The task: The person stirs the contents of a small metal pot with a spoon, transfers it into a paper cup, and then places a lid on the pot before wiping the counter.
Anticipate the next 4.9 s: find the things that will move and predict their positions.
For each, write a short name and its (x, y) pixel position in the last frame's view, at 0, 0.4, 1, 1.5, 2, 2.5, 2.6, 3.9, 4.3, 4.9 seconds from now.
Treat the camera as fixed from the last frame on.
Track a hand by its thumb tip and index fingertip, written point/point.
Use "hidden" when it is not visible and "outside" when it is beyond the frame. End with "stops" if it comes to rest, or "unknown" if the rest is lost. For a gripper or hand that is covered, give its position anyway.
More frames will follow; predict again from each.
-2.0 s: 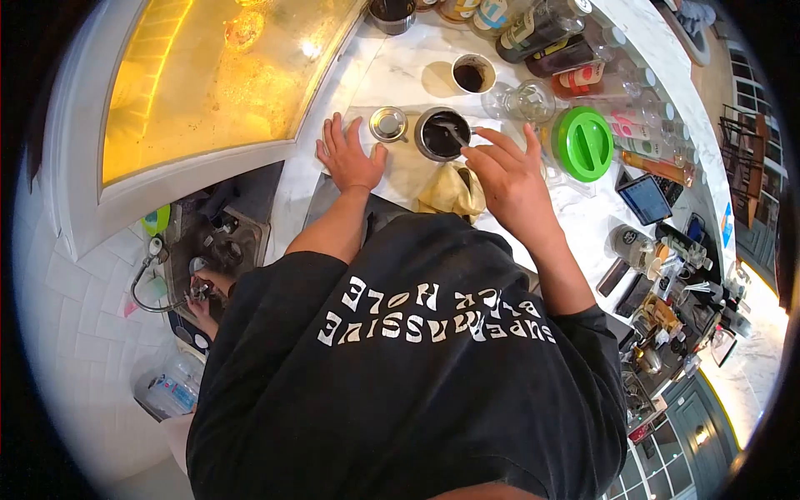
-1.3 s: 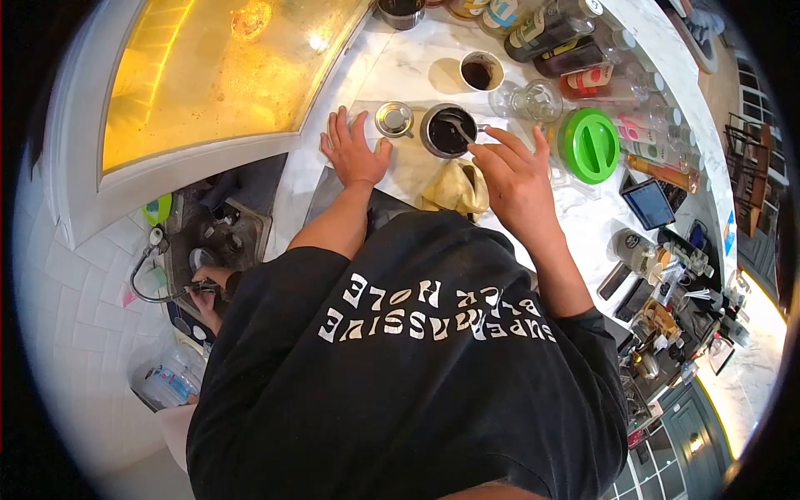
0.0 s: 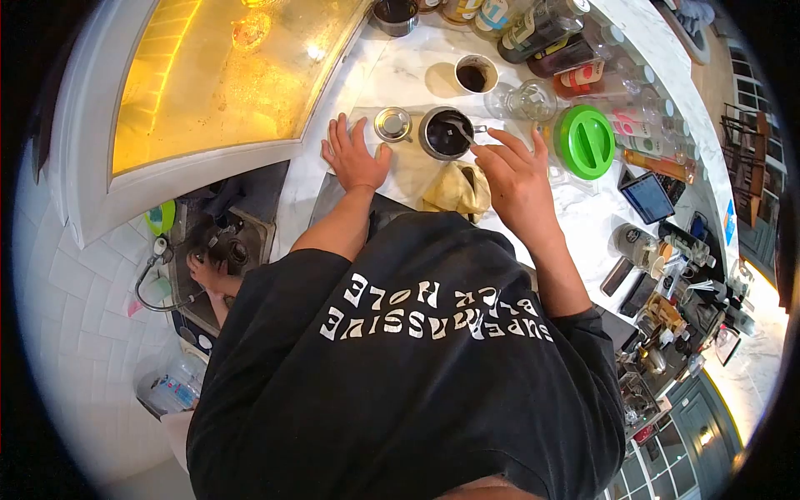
metal spoon: (465, 135) (466, 136) (471, 140) (474, 135) (474, 136) (473, 137) (471, 133) (466, 119) (470, 141) (469, 141)
right hand: (485, 168)/(475, 152) (484, 170)/(475, 154) (488, 170)/(480, 155) (484, 153)/(482, 141) (470, 132)/(477, 129) (463, 143)/(474, 137) (453, 142)/(473, 140) (483, 108)/(468, 106) (482, 131)/(474, 133) (477, 132)/(472, 141)

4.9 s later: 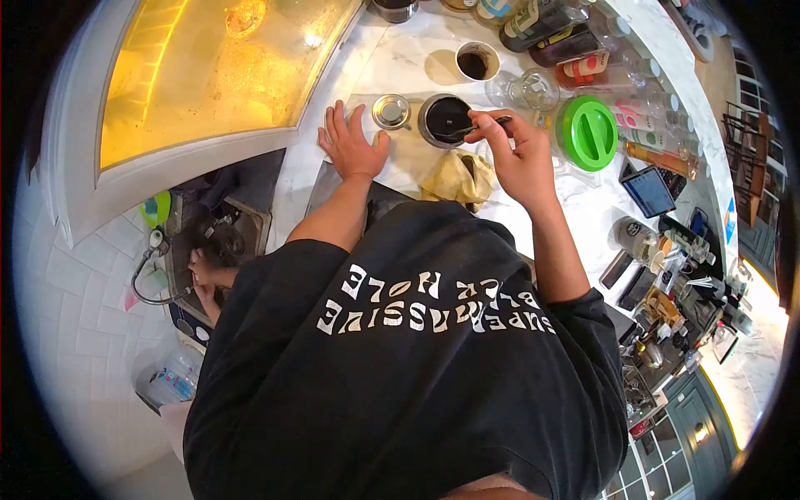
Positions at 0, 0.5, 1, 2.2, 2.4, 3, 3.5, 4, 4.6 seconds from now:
metal spoon: (470, 129) (488, 110) (475, 105) (464, 116) (467, 116) (468, 113) (459, 132) (481, 122) (467, 125)
right hand: (479, 119)/(474, 129) (509, 98)/(495, 98) (489, 98)/(482, 99) (475, 117)/(476, 112) (479, 118)/(481, 113) (480, 120)/(481, 115) (471, 159)/(465, 142) (502, 145)/(495, 125) (473, 135)/(474, 123)

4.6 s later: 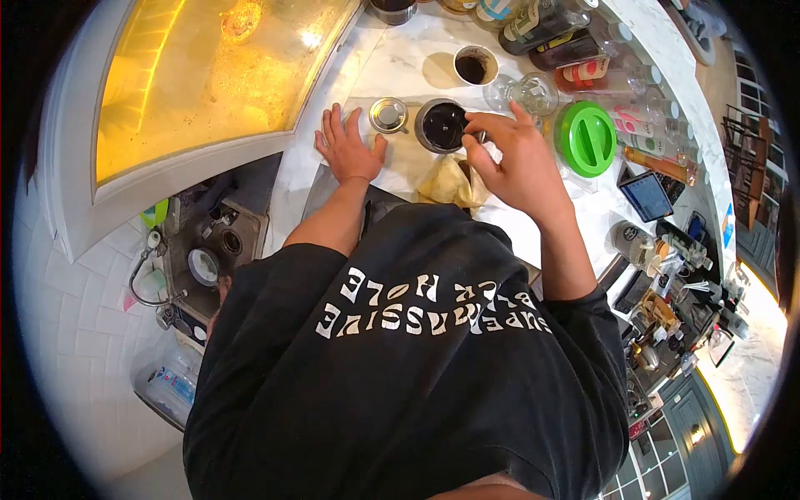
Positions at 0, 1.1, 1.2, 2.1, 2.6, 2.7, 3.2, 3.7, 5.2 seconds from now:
metal spoon: (464, 132) (464, 115) (456, 108) (453, 109) (455, 111) (451, 112) (460, 115) (469, 131) (461, 132)
right hand: (469, 143)/(471, 131) (465, 105)/(472, 102) (456, 95)/(467, 95) (451, 98)/(463, 97) (461, 107)/(462, 95) (459, 109)/(461, 99) (474, 113)/(470, 110) (488, 145)/(486, 136) (472, 160)/(468, 144)

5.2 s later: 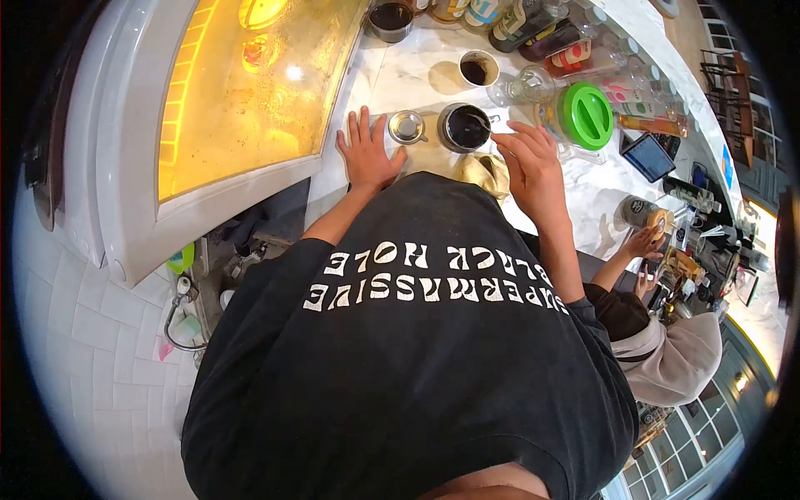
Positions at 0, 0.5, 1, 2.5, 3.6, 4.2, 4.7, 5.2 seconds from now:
metal spoon: (486, 129) (487, 126) (492, 127) (493, 125) (468, 138) (467, 142) (472, 148) (477, 153)
right hand: (500, 151)/(495, 138) (495, 140)/(493, 132) (502, 123)/(501, 121) (502, 123)/(501, 117) (474, 156)/(472, 146) (468, 168)/(467, 158) (481, 174)/(478, 162) (486, 179)/(480, 167)

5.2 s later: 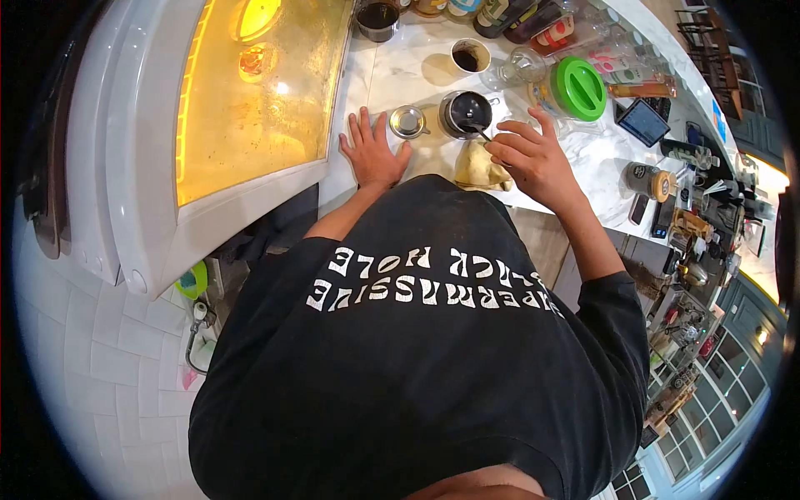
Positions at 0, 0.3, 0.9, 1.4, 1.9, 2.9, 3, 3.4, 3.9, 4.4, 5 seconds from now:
metal spoon: (484, 135) (482, 133) (493, 122) (505, 125) (487, 112) (492, 119) (491, 114) (492, 110) (490, 106) (497, 105) (509, 106)
right hand: (496, 160)/(489, 148) (496, 155)/(490, 144) (511, 124)/(505, 119) (533, 125)/(519, 122) (500, 135)/(496, 121) (517, 143)/(504, 135) (516, 139)/(504, 130) (516, 132)/(508, 121) (502, 121)/(498, 110) (502, 112)/(499, 99) (531, 99)/(520, 86)

